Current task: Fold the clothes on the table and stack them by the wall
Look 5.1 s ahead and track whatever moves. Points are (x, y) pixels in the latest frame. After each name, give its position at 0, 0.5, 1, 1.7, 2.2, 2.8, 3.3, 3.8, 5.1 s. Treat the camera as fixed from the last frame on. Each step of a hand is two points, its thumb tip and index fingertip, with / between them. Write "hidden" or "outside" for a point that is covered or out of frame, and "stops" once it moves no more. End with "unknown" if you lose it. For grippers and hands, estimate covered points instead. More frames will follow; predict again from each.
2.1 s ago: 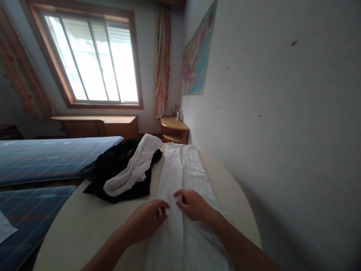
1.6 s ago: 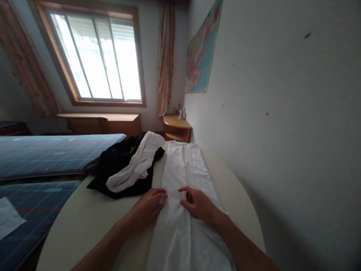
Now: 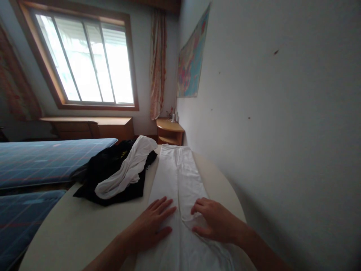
white trousers: (179, 205) (180, 205) (179, 207) (179, 205) (179, 206) (179, 204) (180, 200) (178, 194) (179, 195)
left hand: (167, 230)/(178, 209) (176, 237)/(188, 216) outside outside outside (220, 265)/(227, 267) (171, 214)/(182, 216) (174, 223)/(178, 225) (178, 243)/(187, 211)
right hand: (196, 231)/(193, 219) outside/(190, 252) (194, 211)/(190, 203) (184, 200)/(184, 187) (190, 193)/(187, 188) (191, 194)/(188, 189) (182, 177)/(181, 176) (173, 164)/(175, 165) (174, 172)/(176, 163)

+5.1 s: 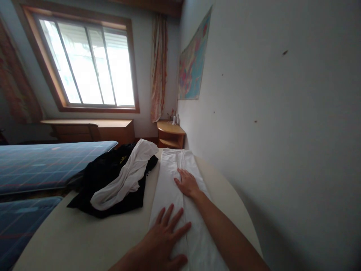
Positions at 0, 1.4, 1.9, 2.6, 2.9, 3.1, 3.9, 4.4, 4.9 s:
white trousers: (182, 205) (180, 198) (181, 195) (180, 194) (180, 192) (180, 193) (183, 198) stops
left hand: (182, 265)/(192, 225) (177, 239)/(185, 213) (179, 239)/(185, 214) (175, 230)/(185, 214) (177, 229)/(185, 212) (176, 229)/(185, 213) (177, 241)/(186, 212) (175, 238)/(184, 211) (172, 226)/(179, 207)
right hand: (175, 178)/(178, 169) (172, 164)/(171, 160) (159, 165)/(161, 160) (158, 164)/(160, 158) (156, 162)/(159, 157) (157, 163)/(158, 157) (174, 163)/(171, 160) (170, 190)/(171, 180) (170, 174)/(171, 168)

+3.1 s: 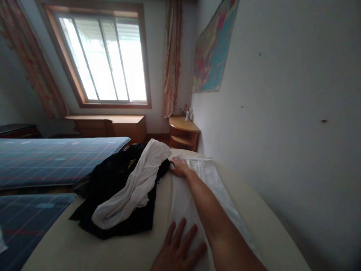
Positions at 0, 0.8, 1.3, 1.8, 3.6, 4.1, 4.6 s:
white trousers: (197, 211) (201, 220) (205, 229) (203, 224) (209, 262) outside outside
left hand: (193, 264)/(205, 245) outside/(208, 249) outside/(206, 246) (190, 268)/(198, 238) outside outside outside
right hand: (169, 168)/(170, 160) (189, 170)/(185, 165) (184, 208)/(186, 193) (185, 184)/(185, 176) outside outside outside

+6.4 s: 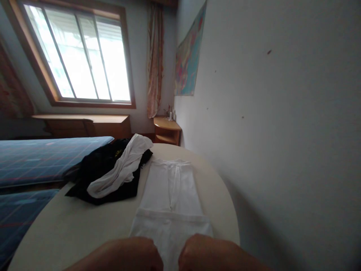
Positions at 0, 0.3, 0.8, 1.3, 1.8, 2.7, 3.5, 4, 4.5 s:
white trousers: (171, 211) (172, 212) (172, 212) (173, 211) (174, 202) (172, 191) (171, 192) (172, 195) (173, 203)
left hand: outside (163, 221)/(167, 208) (161, 220)/(166, 210) (162, 212)/(167, 213) (165, 174)/(170, 174) (162, 159)/(167, 157) (166, 164)/(165, 160) (166, 168)/(163, 162) (170, 198)/(173, 183)
right hand: outside (181, 221)/(180, 213) (180, 217)/(178, 212) (183, 216)/(184, 212) (186, 176)/(183, 175) (183, 160)/(180, 158) (170, 167)/(172, 161) (176, 168)/(179, 162) (173, 192)/(171, 182)

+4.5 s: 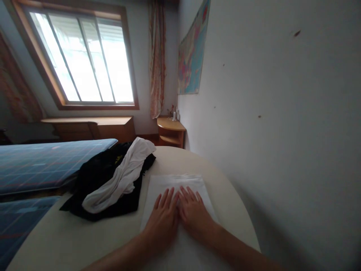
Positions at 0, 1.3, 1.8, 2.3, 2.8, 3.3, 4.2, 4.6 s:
white trousers: (178, 220) (178, 217) (178, 216) (178, 212) (177, 235) (177, 239) stops
left hand: (175, 213)/(178, 194) (164, 184)/(162, 175) (158, 181)/(159, 178) (159, 167)/(159, 164) (135, 233)/(147, 228) outside/(146, 267) (166, 215)/(162, 199) (153, 199)/(153, 202)
right hand: (178, 206)/(176, 192) (186, 184)/(186, 175) (193, 182)/(193, 179) (196, 168)/(196, 166) (214, 229)/(201, 221) (216, 265)/(211, 256) (192, 208)/(195, 200) (196, 204)/(202, 206)

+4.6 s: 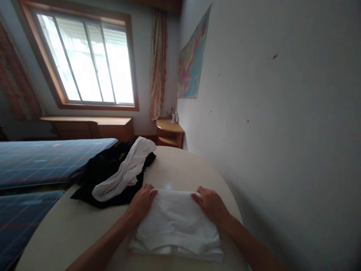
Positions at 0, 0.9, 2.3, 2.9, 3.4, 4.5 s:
white trousers: (177, 222) (175, 222) (201, 168) stops
left hand: (154, 190)/(154, 194) (168, 212)/(168, 196) (157, 201)/(160, 189) stops
right hand: (192, 194)/(198, 197) (176, 226)/(176, 201) (186, 165)/(191, 161) (176, 179)/(183, 172) (166, 188)/(172, 176) (166, 188)/(168, 177)

